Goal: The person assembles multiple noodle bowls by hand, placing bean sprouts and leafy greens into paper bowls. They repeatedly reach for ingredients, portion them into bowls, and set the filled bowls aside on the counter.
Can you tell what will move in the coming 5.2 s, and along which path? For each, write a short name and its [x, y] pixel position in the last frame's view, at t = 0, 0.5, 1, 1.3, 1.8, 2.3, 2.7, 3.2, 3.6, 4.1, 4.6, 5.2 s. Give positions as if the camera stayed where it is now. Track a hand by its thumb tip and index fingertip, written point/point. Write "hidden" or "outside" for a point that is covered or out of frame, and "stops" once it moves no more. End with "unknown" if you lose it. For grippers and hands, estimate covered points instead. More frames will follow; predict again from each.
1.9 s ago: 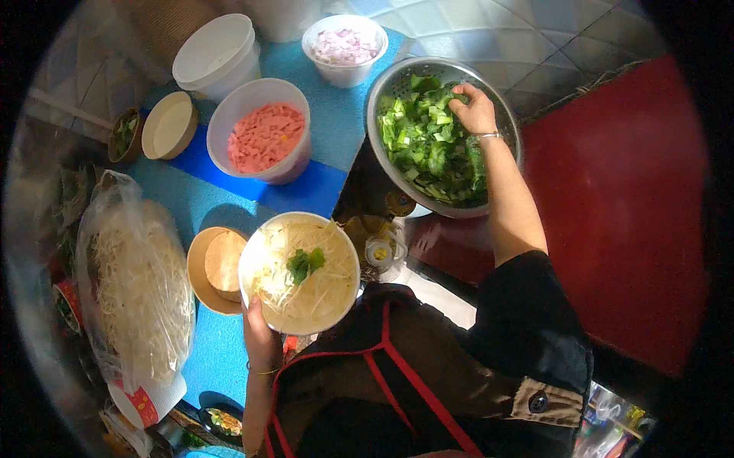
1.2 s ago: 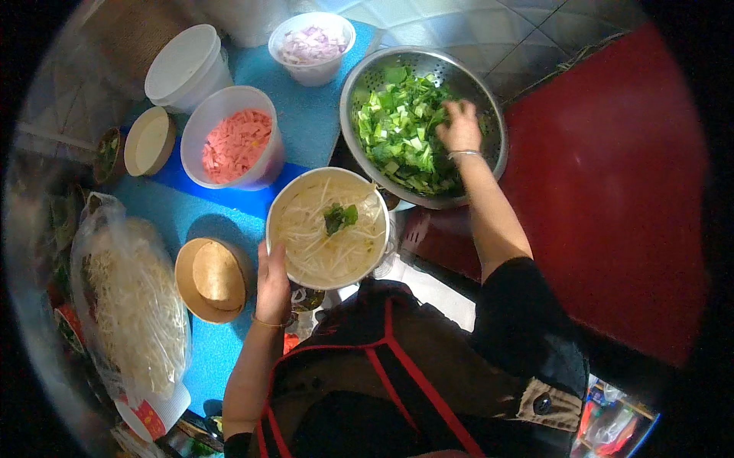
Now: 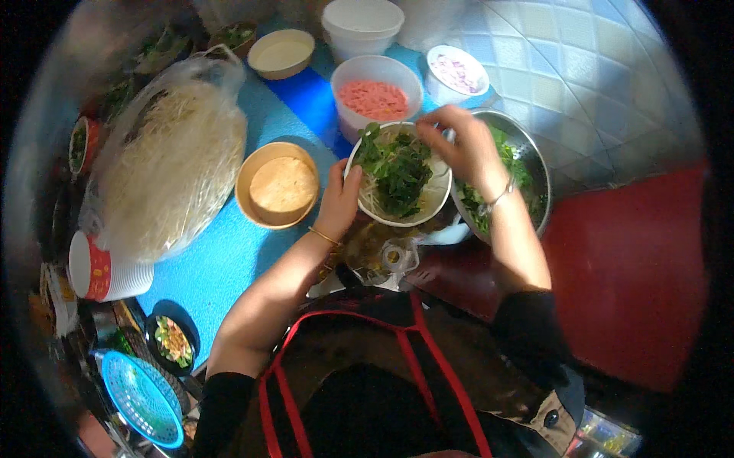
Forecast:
white printed paper bowl: [398, 174] [333, 197] [245, 246] [196, 296] [174, 310] [108, 249] [60, 143] [81, 134] [76, 138] stops
brown kraft paper bowl: [278, 184] [278, 184] [278, 184] [278, 184] [278, 184] [278, 184] [278, 184] [278, 184] [278, 184] [278, 184] [296, 185] [282, 203]
handful of leafy greens: [396, 169] [326, 195] [242, 253] [193, 299] [168, 314] [98, 254] [56, 142] [78, 130] [71, 136] stops
left hand: [357, 169]/[349, 161] [291, 185]/[291, 186] [211, 249]/[224, 241] [175, 314]/[186, 300] [162, 325]/[174, 309] [151, 302]/[162, 280] [233, 268]/[206, 255] [244, 274]/[219, 260] [238, 274]/[212, 261] [226, 274]/[200, 261] [242, 256]/[228, 245] [254, 221]/[246, 224]
right hand: [420, 134]/[421, 124] [294, 163]/[289, 150] [240, 218]/[238, 211] [196, 228]/[187, 216] [206, 261]/[221, 261] [153, 164]/[170, 173] [93, 98]/[101, 102] [99, 106]/[114, 101] [92, 98]/[110, 94] [289, 103]/[299, 98] [328, 149]/[328, 144] [315, 164]/[316, 161]

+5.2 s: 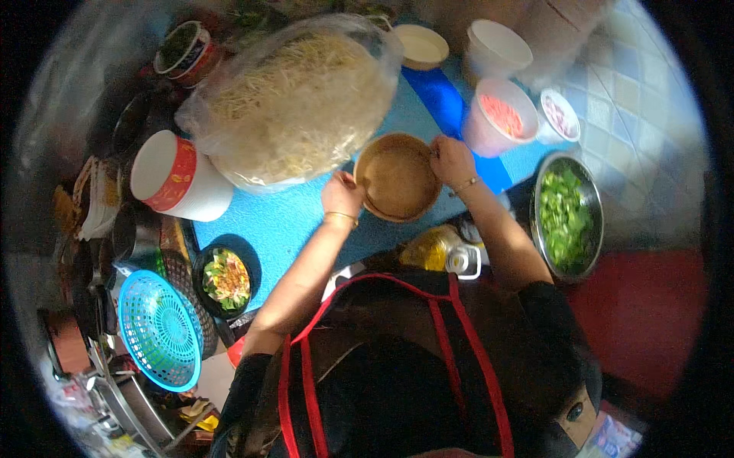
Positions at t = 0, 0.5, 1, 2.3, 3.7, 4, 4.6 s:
brown kraft paper bowl: [397, 176] [409, 165] [452, 200] [326, 237] [249, 122] [257, 90] [226, 99]
handful of bean sprouts: hidden hidden hidden hidden [319, 38] [257, 50] [227, 103]
left hand: [361, 184]/[353, 185] [366, 164]/[362, 160] [423, 189]/[425, 182] [289, 266]/[275, 243] [204, 124]/[210, 132] [220, 94]/[221, 111] [195, 123]/[192, 129]
right hand: [436, 152]/[436, 149] [447, 150]/[445, 142] [567, 214]/[585, 211] [331, 76]/[327, 47] [331, 53]/[317, 34] [275, 57]/[259, 36] [285, 68]/[284, 55]

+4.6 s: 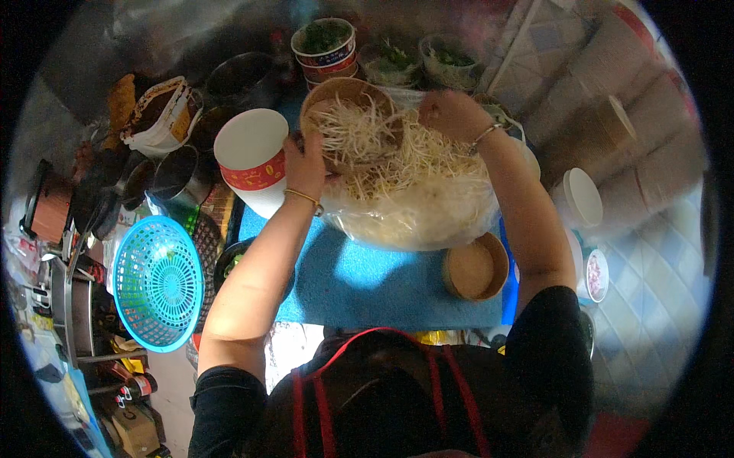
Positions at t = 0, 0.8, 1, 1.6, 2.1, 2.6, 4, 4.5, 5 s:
brown kraft paper bowl: [350, 123] [338, 119] [349, 121] [372, 136] [405, 150] [392, 143] [492, 206] [522, 293] [528, 334]
handful of bean sprouts: [351, 128] [343, 122] [355, 124] [372, 134] [403, 153] [377, 135] [496, 202] [524, 295] [528, 337]
left hand: [315, 129]/[302, 128] [305, 120]/[293, 128] [313, 125]/[296, 130] [338, 135]/[342, 137] [357, 136]/[356, 136] [350, 137]/[354, 136] [480, 197]/[466, 190] [517, 274]/[507, 267] [523, 315]/[515, 308]
right hand: [417, 131]/[419, 116] [435, 130]/[436, 118] [450, 102]/[454, 102] [389, 122]/[384, 110] [389, 105]/[383, 89] [388, 148]/[377, 136] [550, 363]/[564, 360] [556, 365]/[563, 365] [566, 374]/[571, 376]

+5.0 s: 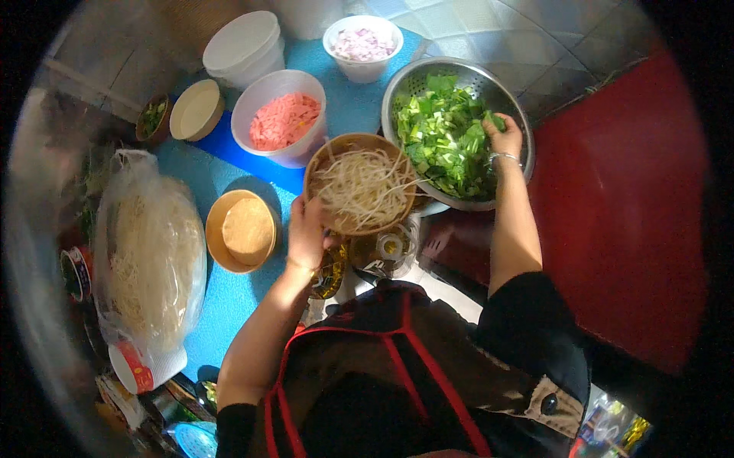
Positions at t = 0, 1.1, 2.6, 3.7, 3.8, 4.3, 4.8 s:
brown kraft paper bowl: [360, 184] [361, 192] [231, 275] [137, 385] [123, 397] [97, 325] [123, 310]
handful of bean sprouts: [364, 185] [381, 187] [257, 266] [140, 368] [126, 384] [96, 311] [132, 303]
handful of leafy greens: [493, 124] [344, 201] [229, 289] [143, 399] [130, 412] [94, 335] [119, 315]
left hand: [316, 197]/[316, 190] [318, 211]/[322, 199] [211, 314]/[220, 294] [149, 424]/[143, 407] [135, 432]/[130, 416] [89, 353]/[96, 342] [112, 327]/[119, 322]
right hand: [482, 121]/[490, 114] [424, 129]/[424, 110] [324, 148]/[326, 148] [122, 210]/[109, 208] [132, 218]/[127, 220] [147, 217]/[145, 222] [152, 231]/[143, 232]

